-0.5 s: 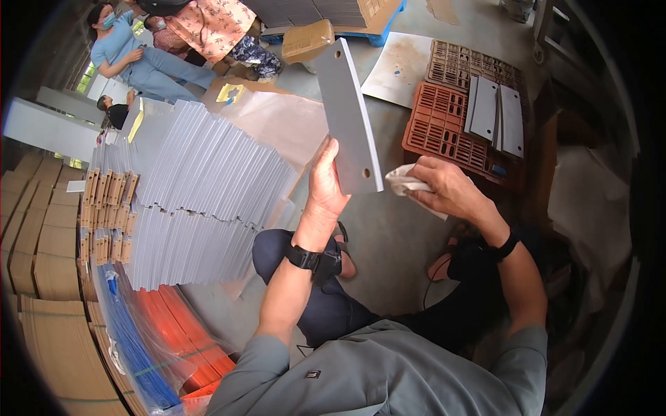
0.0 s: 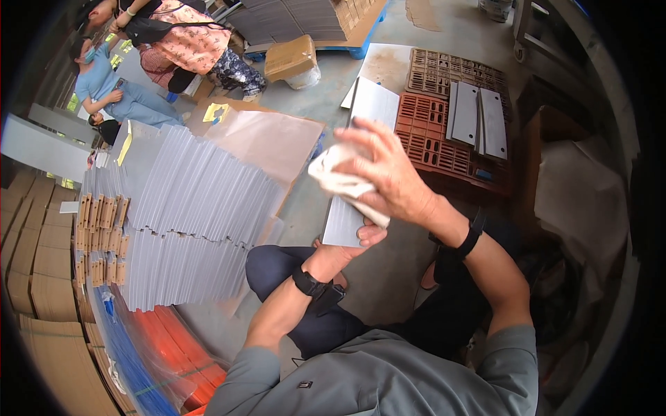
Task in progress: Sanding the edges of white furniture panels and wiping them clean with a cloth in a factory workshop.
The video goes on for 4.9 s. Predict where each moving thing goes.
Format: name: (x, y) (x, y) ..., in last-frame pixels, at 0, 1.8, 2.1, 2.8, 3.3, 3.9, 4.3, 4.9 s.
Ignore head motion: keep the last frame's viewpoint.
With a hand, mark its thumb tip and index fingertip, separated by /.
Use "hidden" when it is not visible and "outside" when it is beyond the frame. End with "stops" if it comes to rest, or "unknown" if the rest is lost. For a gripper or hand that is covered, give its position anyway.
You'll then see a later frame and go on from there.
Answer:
bundle of grey-white panels with holes: (360, 158) (335, 157) (386, 189) (358, 168) (349, 167) (340, 155) (347, 160) (377, 191)
white wiping cloth: (343, 179) (402, 186) (384, 158) (399, 134) (383, 278) (417, 181) (422, 118) (429, 113)
left hand: (357, 194)/(381, 193) (304, 167)/(351, 156) (357, 189)/(399, 192) (327, 174)/(371, 170) (325, 172)/(360, 168) (348, 190)/(309, 159) (348, 195)/(314, 162) (367, 228)/(352, 177)
right hand: (360, 183)/(348, 162) (402, 193)/(404, 179) (393, 160)/(387, 139) (400, 132)/(401, 114) (375, 286)/(363, 278) (410, 179)/(411, 169) (422, 115)/(424, 105) (431, 108)/(433, 102)

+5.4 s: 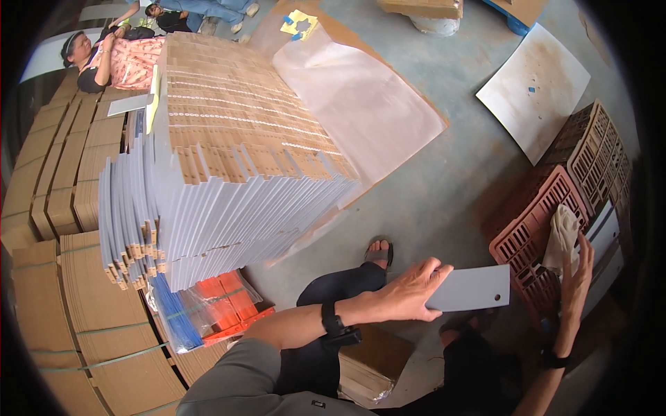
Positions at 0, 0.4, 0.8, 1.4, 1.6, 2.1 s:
bundle of grey-white panels with holes: (458, 290) (449, 344) (400, 396) (405, 344) (323, 267) (219, 117)
left hand: (435, 314)/(448, 267) (418, 371)/(437, 319) outside/(382, 362) (350, 397)/(371, 262) (291, 354)/(301, 197) (180, 220)/(204, 104)
right hand: (570, 257)/(581, 233) (516, 325)/(522, 302) (499, 369)/(509, 334) (587, 271)/(581, 223) (550, 135)/(532, 99) outside

